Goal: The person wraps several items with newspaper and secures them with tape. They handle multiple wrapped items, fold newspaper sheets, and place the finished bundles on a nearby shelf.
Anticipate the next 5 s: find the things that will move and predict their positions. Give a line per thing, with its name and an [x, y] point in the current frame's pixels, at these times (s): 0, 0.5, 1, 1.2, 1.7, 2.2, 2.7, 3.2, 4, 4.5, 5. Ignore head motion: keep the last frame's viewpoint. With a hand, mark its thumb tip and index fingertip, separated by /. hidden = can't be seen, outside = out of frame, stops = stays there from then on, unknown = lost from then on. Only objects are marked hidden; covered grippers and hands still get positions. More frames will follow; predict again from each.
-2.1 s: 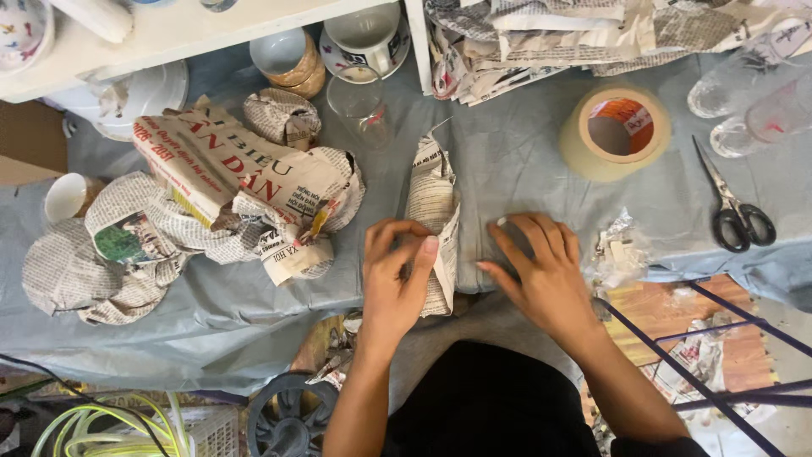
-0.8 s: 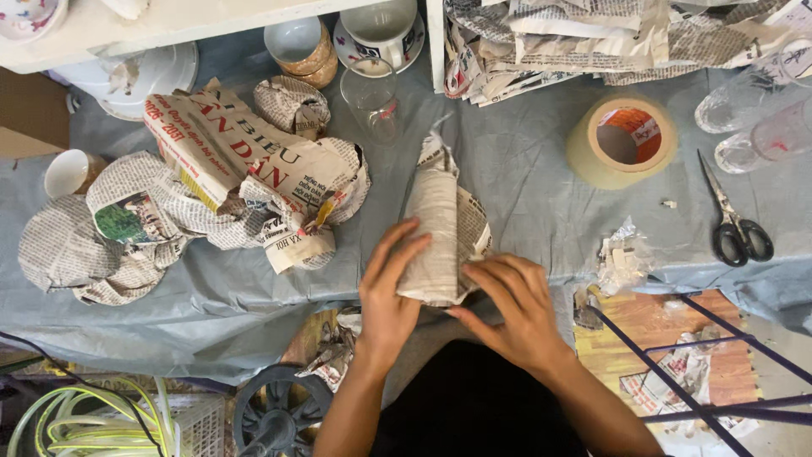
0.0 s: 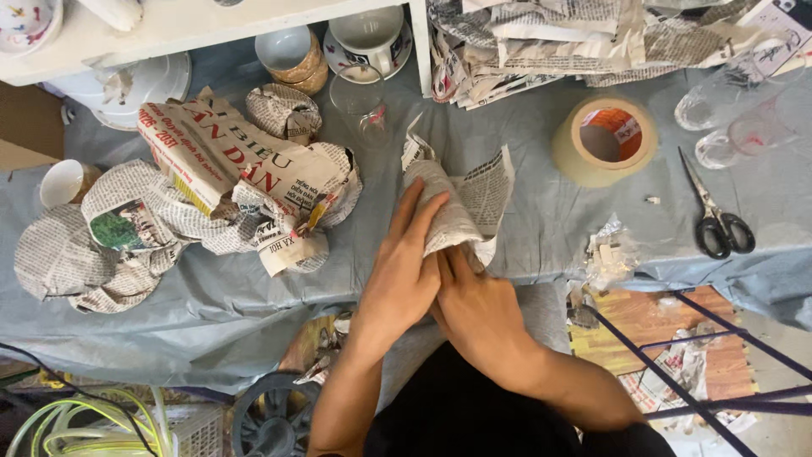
black-and-white newspaper sheet: [450, 209] [477, 212] [494, 209] [501, 204] [487, 220] [520, 242] [517, 232] [513, 255] [452, 263] [477, 268] [494, 270]
left hand: [424, 251]/[439, 193] [474, 269]/[471, 201] [508, 284]/[481, 215] [510, 281]/[480, 235] [500, 287]/[484, 280] [509, 342]/[508, 333] [498, 329]/[496, 326] [507, 356]/[506, 350] [436, 364]/[434, 357] [487, 358]/[457, 335] [486, 341]/[465, 330]
right hand: [440, 295]/[444, 252] [462, 298]/[471, 278] [504, 345]/[511, 304] [514, 319]/[528, 287] [502, 318]/[516, 280] [531, 325]/[531, 301] [540, 329]/[543, 300] [533, 335]/[533, 315] [463, 345]/[460, 336] [486, 373]/[490, 364] [510, 357]/[525, 352]

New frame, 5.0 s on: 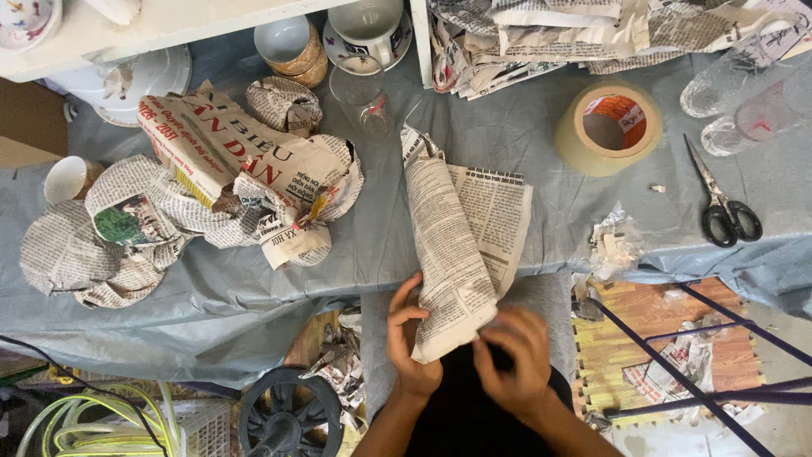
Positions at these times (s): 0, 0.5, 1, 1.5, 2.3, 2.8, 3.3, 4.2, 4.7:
black-and-white newspaper sheet: [458, 245] [456, 243] [465, 238] [458, 228] [443, 262] [447, 285] [484, 270] [495, 302] [517, 295]
left hand: [448, 323]/[425, 311] [465, 327]/[432, 301] [461, 328]/[420, 288] [451, 326]/[418, 289] [411, 365]/[408, 316] [438, 258]/[394, 217] [462, 231]/[431, 212] [454, 257]/[485, 253] [470, 253]/[489, 246]
right hand: [476, 341]/[490, 334] [492, 316]/[507, 284] [488, 293]/[495, 258] [502, 287]/[500, 266] [486, 319]/[487, 287] [477, 338]/[468, 303] [508, 334]/[513, 307] [573, 307]/[545, 256] [574, 294]/[560, 266]

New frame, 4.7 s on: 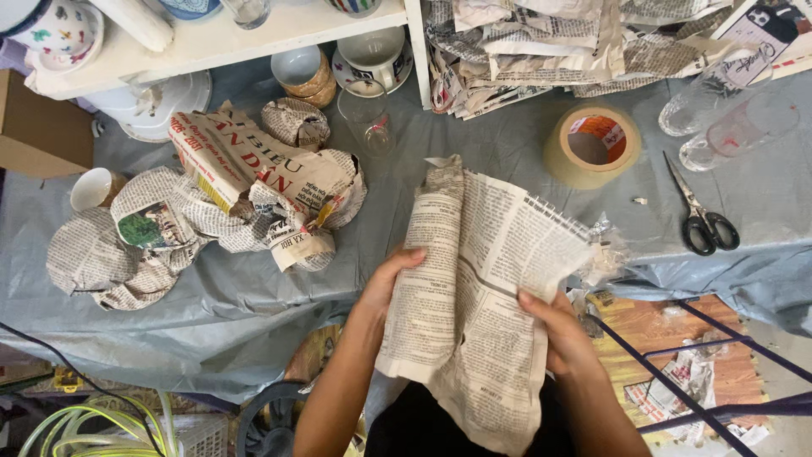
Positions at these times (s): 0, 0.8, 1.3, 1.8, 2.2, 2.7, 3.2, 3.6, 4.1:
black-and-white newspaper sheet: [472, 294] [530, 238] [530, 308] [492, 283] [477, 276] [466, 275] [503, 277] [516, 273] [495, 263]
tall clear ribbed glass: hidden [439, 247] [453, 274] [506, 160] [536, 90] [534, 83] stops
left hand: [422, 250]/[444, 245] [420, 214]/[445, 211] [429, 229]/[455, 227] [402, 236]/[417, 238] [367, 242]/[392, 243] [358, 253]/[383, 249] [378, 283]/[398, 273] [380, 288]/[399, 276] [414, 235]/[408, 205]
right hand: [527, 294]/[519, 268] [664, 194]/[713, 156] [481, 292]/[436, 268] [488, 214]/[505, 133] [513, 130]/[551, 73] [538, 163]/[592, 112] [416, 274]/[417, 232] [415, 268]/[414, 230] [415, 288]/[407, 251]

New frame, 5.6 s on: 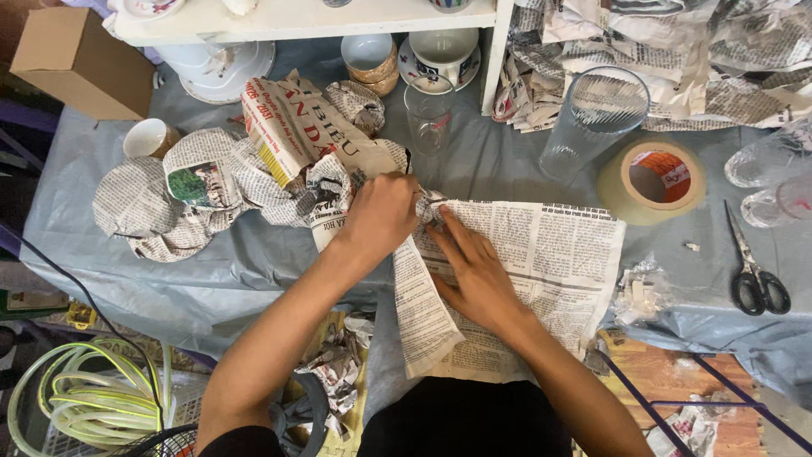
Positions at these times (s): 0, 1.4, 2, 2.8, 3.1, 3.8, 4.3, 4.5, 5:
black-and-white newspaper sheet: [518, 279] [501, 289] [490, 290] [484, 292] [484, 292] [484, 294] [488, 291] [538, 272] [543, 270]
left hand: [408, 201]/[409, 198] [417, 207]/[416, 190] [420, 223]/[422, 209] [416, 218]/[418, 208] [411, 216]/[411, 207] [401, 208]/[399, 195] [407, 259]/[415, 248] [424, 295]/[424, 278] [430, 313]/[441, 299]
right hand: [431, 278]/[432, 228] [445, 228]/[446, 217] [447, 237]/[445, 227] [449, 234]/[442, 226] [448, 235]/[443, 225] [460, 232]/[452, 224] [468, 267]/[444, 246] [448, 284]/[443, 265] [451, 287]/[449, 283]

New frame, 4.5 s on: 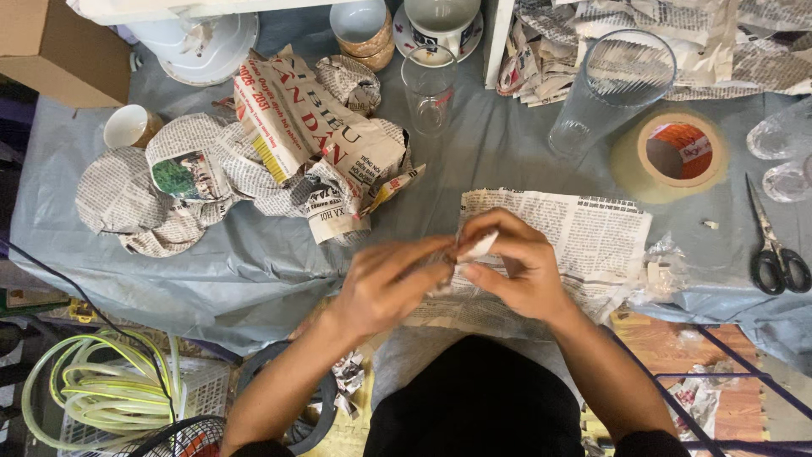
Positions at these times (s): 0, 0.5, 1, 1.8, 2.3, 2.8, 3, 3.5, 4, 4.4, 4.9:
black-and-white newspaper sheet: [558, 256] [564, 255] [567, 254] [574, 254] [573, 261] [576, 264] [576, 267] [572, 273] [570, 276] [564, 280] [566, 286]
left hand: [442, 283]/[442, 267] [450, 303]/[462, 289] [451, 300]/[460, 288] [440, 292]/[451, 279] [437, 289]/[447, 266] [446, 287]/[451, 273] [444, 293]/[450, 275] [439, 303]/[451, 271] [440, 292]/[457, 272] [435, 296]/[450, 271] [440, 295]/[443, 271]
right hand: [466, 271]/[460, 252] [469, 275]/[467, 270] [475, 269]/[471, 265] [478, 257]/[477, 251] [482, 254]/[482, 247] [484, 250]/[480, 242] [480, 252]/[479, 244] [474, 259]/[475, 250] [471, 258]/[469, 251] stops

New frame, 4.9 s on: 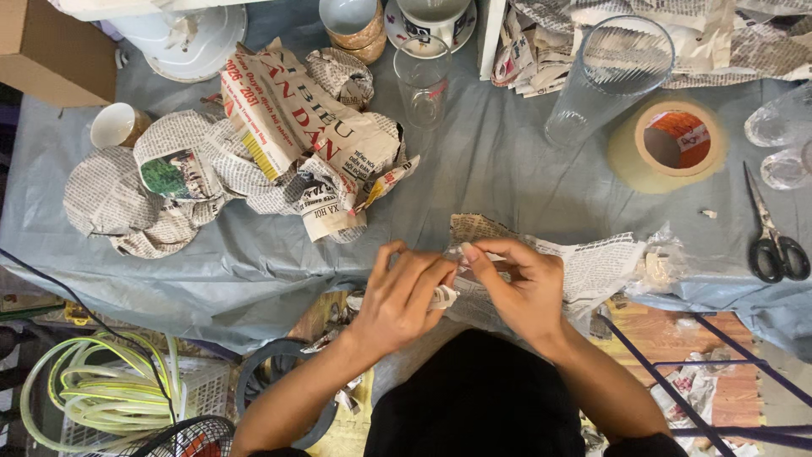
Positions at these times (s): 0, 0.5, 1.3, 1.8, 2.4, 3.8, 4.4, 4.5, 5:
black-and-white newspaper sheet: [570, 273] [569, 277] [568, 284] [562, 291] [478, 304] [478, 305] [481, 309] [481, 309] [475, 305]
left hand: [445, 286]/[448, 262] [439, 279]/[449, 253] [436, 280]/[445, 257] [431, 274]/[443, 256] [437, 278]/[443, 257] [428, 290]/[442, 266] stops
right hand: [472, 254]/[472, 245] [471, 250]/[468, 242] [464, 252]/[464, 244] [460, 253]/[460, 243] [465, 251]/[465, 244] [455, 259]/[454, 240] [459, 261]/[458, 227] [458, 261]/[457, 229] [459, 258]/[459, 237]

